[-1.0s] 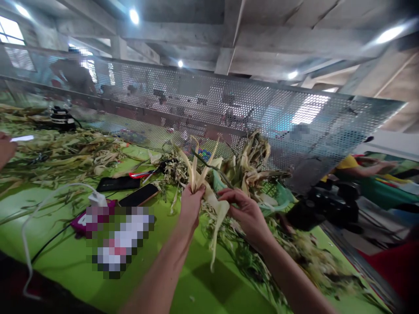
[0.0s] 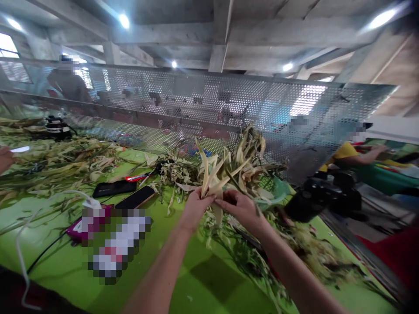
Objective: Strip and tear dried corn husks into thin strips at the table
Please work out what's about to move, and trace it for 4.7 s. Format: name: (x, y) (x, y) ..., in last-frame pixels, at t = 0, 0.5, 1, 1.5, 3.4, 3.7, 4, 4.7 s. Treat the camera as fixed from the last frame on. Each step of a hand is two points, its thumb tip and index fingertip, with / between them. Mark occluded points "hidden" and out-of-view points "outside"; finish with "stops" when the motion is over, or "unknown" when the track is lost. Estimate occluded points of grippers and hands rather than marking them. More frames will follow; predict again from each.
bunch of pale dried corn husks: (211, 183) (216, 184) (217, 186) (215, 183) hidden (185, 174) (190, 175) (197, 179)
single corn husk leaf: (236, 197) (220, 210) (219, 210) (222, 201) (279, 175) (253, 177) (247, 179) (240, 189)

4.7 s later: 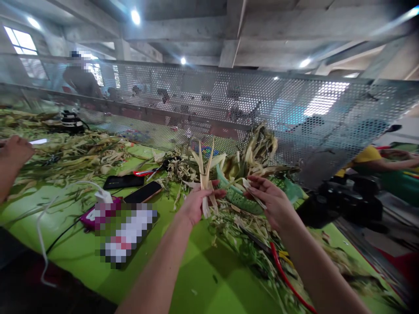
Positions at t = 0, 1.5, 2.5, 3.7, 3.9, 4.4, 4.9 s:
bunch of pale dried corn husks: (205, 177) (220, 177) (222, 185) (219, 186) (213, 180) (211, 181) (210, 179)
red-handled scissors: (282, 270) (282, 270) (282, 270) (282, 270) (282, 270) (281, 271) (292, 256)
left hand: (215, 190)/(217, 184) (226, 192)/(226, 192) (230, 198)/(230, 195) (229, 201)/(229, 196) (224, 197)/(222, 197) (222, 196)/(221, 195) (221, 194)/(220, 193)

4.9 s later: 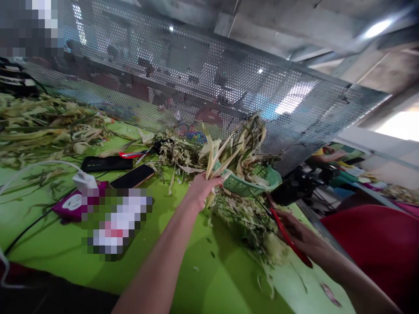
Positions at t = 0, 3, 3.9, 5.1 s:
bunch of pale dried corn husks: (213, 164) (225, 168) (210, 166) (209, 161)
red-handled scissors: (283, 230) (276, 242) stops
left hand: (226, 179)/(222, 178) (230, 182)/(230, 182) (216, 167)/(230, 172) (215, 167)/(223, 166)
right hand: (277, 228)/(268, 211) (240, 190)/(244, 187) (223, 196)/(218, 199) (224, 200)/(222, 204)

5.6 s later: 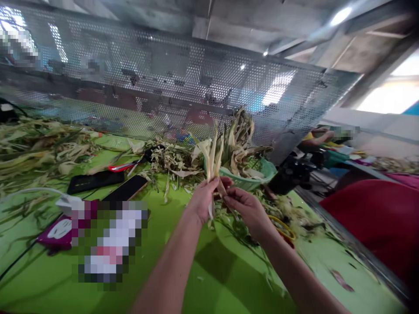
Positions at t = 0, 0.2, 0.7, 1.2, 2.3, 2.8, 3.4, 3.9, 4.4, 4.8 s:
bunch of pale dried corn husks: (212, 167) (213, 166) (214, 165) (218, 172) (224, 174) (207, 175) (209, 203) (238, 193) (246, 189) (246, 188)
left hand: (222, 178)/(228, 181) (221, 177)/(226, 181) (223, 178)/(225, 180) (226, 178)/(234, 182) (232, 184)/(234, 184) (219, 173)/(219, 179) (202, 168)/(205, 180) (242, 186)/(240, 189) (239, 192)/(235, 201) (239, 190)/(236, 202)
right hand: (224, 197)/(221, 196) (227, 197)/(225, 198) (231, 194)/(232, 202) (229, 195)/(228, 199) (231, 195)/(223, 197) (221, 202)/(217, 200) (214, 212)/(221, 224) (240, 193)/(240, 200) (253, 189)/(250, 184) (253, 188)/(248, 184)

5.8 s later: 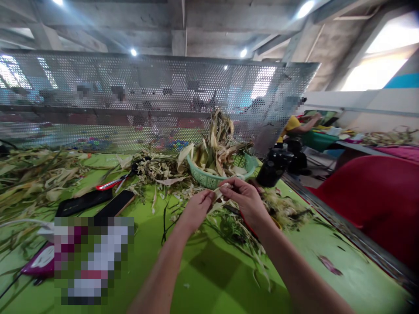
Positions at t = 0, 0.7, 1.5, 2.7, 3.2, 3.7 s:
bunch of pale dried corn husks: (219, 192) (219, 190) (219, 192) (224, 188) (233, 185) (177, 155)
left hand: (217, 193)/(217, 203) (214, 195)/(214, 204) (217, 193)/(217, 203) (218, 194)/(223, 206) (213, 194)/(218, 210) (186, 177)/(188, 181)
right hand: (221, 187)/(221, 187) (220, 190)/(219, 183) (220, 187)/(222, 188) (227, 184)/(226, 185) (255, 171)/(253, 171) (207, 198)/(203, 189)

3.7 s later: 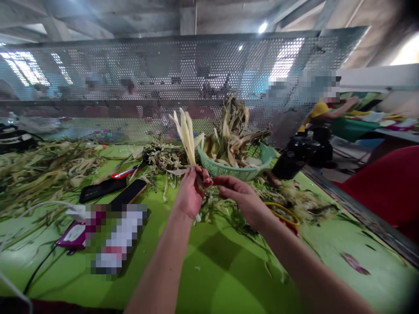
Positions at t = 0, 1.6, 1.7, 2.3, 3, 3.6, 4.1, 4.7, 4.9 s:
bunch of pale dried corn husks: (188, 144) (160, 149) (156, 147) (167, 147) (229, 156) (186, 148) (177, 148) (195, 149) (196, 148)
left hand: (197, 167)/(200, 171) (166, 161)/(169, 169) (162, 162)/(165, 170) (172, 163)/(174, 170) (226, 180)/(227, 189) (190, 166)/(191, 173) (184, 165)/(185, 171) (197, 168)/(200, 175) (199, 169)/(201, 174)
right hand: (220, 188)/(215, 179) (285, 238)/(275, 242) (298, 245)/(287, 248) (324, 214)/(315, 214) (237, 182)/(232, 182) (273, 182)/(274, 185) (296, 182)/(296, 184) (207, 179)/(210, 183) (203, 178)/(206, 182)

